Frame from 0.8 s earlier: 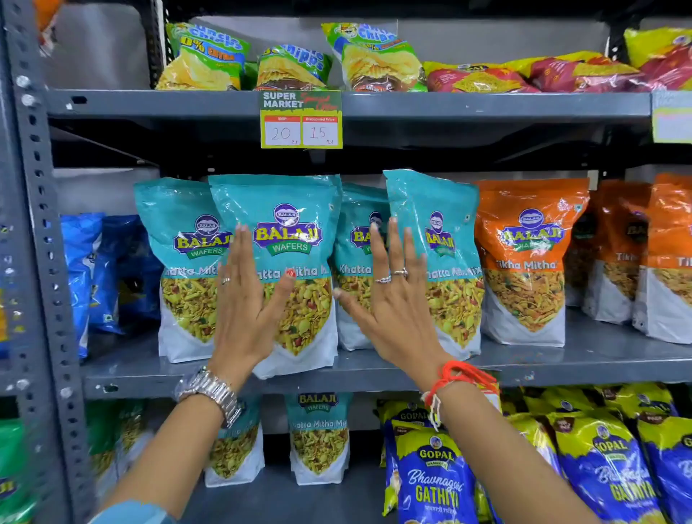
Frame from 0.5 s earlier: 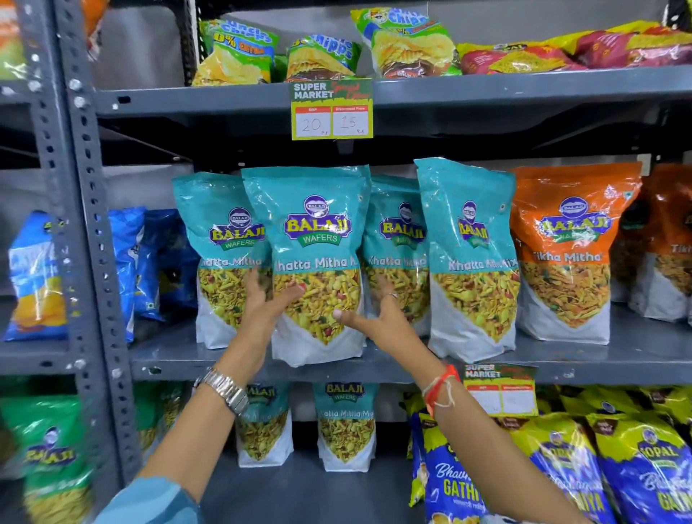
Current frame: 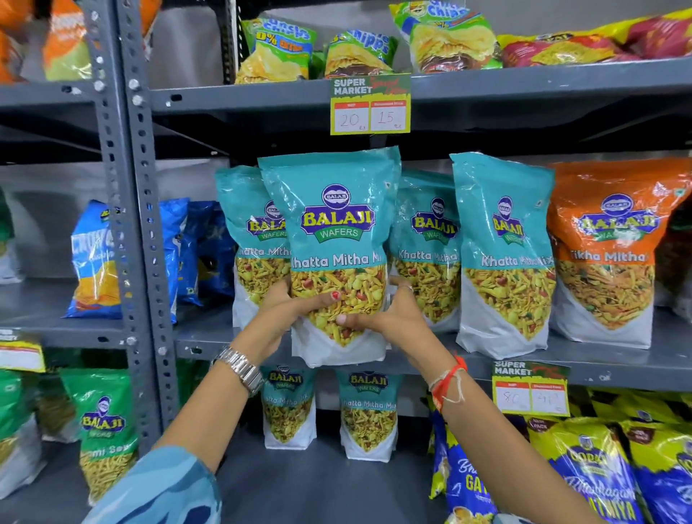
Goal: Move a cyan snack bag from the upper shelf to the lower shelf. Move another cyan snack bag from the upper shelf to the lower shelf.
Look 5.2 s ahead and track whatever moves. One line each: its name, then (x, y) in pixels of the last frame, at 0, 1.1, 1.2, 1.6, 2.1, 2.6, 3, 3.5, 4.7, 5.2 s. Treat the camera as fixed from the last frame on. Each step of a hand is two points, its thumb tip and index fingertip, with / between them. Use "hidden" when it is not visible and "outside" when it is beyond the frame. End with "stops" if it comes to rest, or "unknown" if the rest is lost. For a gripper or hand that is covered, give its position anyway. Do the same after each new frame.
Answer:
cyan Balaji snack bag: (335, 257) (265, 445) (259, 441) (260, 434) (255, 427) stops
cyan Balaji snack bag: (506, 255) (506, 255) (506, 255) (506, 255) (506, 255) (506, 255) (508, 250) (482, 256) (375, 448) (367, 429)
left hand: (336, 297)/(323, 275) (252, 502)/(251, 468) (255, 481)/(246, 457) (239, 483)/(232, 451) (293, 390)/(281, 375) (452, 294)/(438, 279) (515, 287)/(468, 272) (470, 307)/(444, 279) (361, 490)/(353, 446) (322, 404)/(314, 385)
right hand: (337, 320)/(381, 282) (251, 511)/(294, 467) (250, 507)/(290, 472) (244, 494)/(281, 459) (347, 410)/(361, 376) (510, 300)/(548, 283) (507, 297)/(523, 286) (468, 322)/(495, 293) (356, 502)/(399, 480) (369, 440)/(392, 412)

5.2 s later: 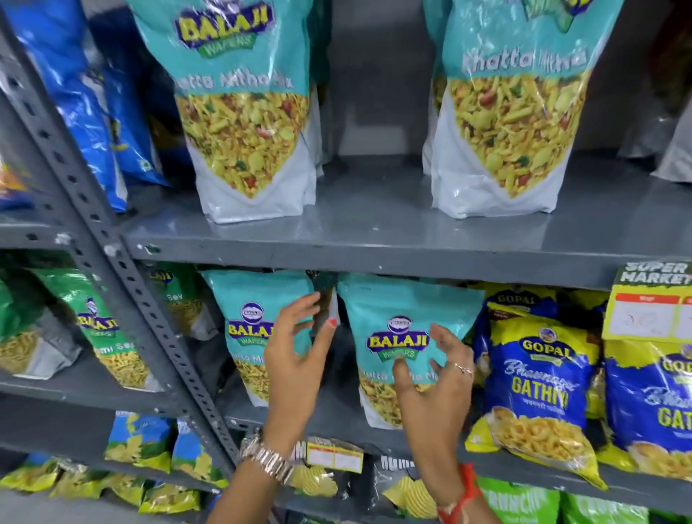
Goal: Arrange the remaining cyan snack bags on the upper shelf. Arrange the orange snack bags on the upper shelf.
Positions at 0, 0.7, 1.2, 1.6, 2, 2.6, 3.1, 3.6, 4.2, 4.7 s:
cyan Balaji snack bag: (517, 97) (517, 97) (517, 97) (517, 97) (502, 82) (501, 75) (500, 67) (500, 67) (500, 67) hidden
left hand: (333, 317)/(321, 294) (225, 124)/(206, 114) (217, 133)/(204, 115) (262, 62)/outside (504, 77)/(460, 55) (509, 72)/(437, 57) outside outside outside outside
right hand: (398, 356)/(430, 323) (245, 168)/(289, 119) (219, 164)/(280, 122) (417, 109)/(455, 69) (518, 155)/(588, 103) (534, 159)/(602, 87) outside outside outside outside

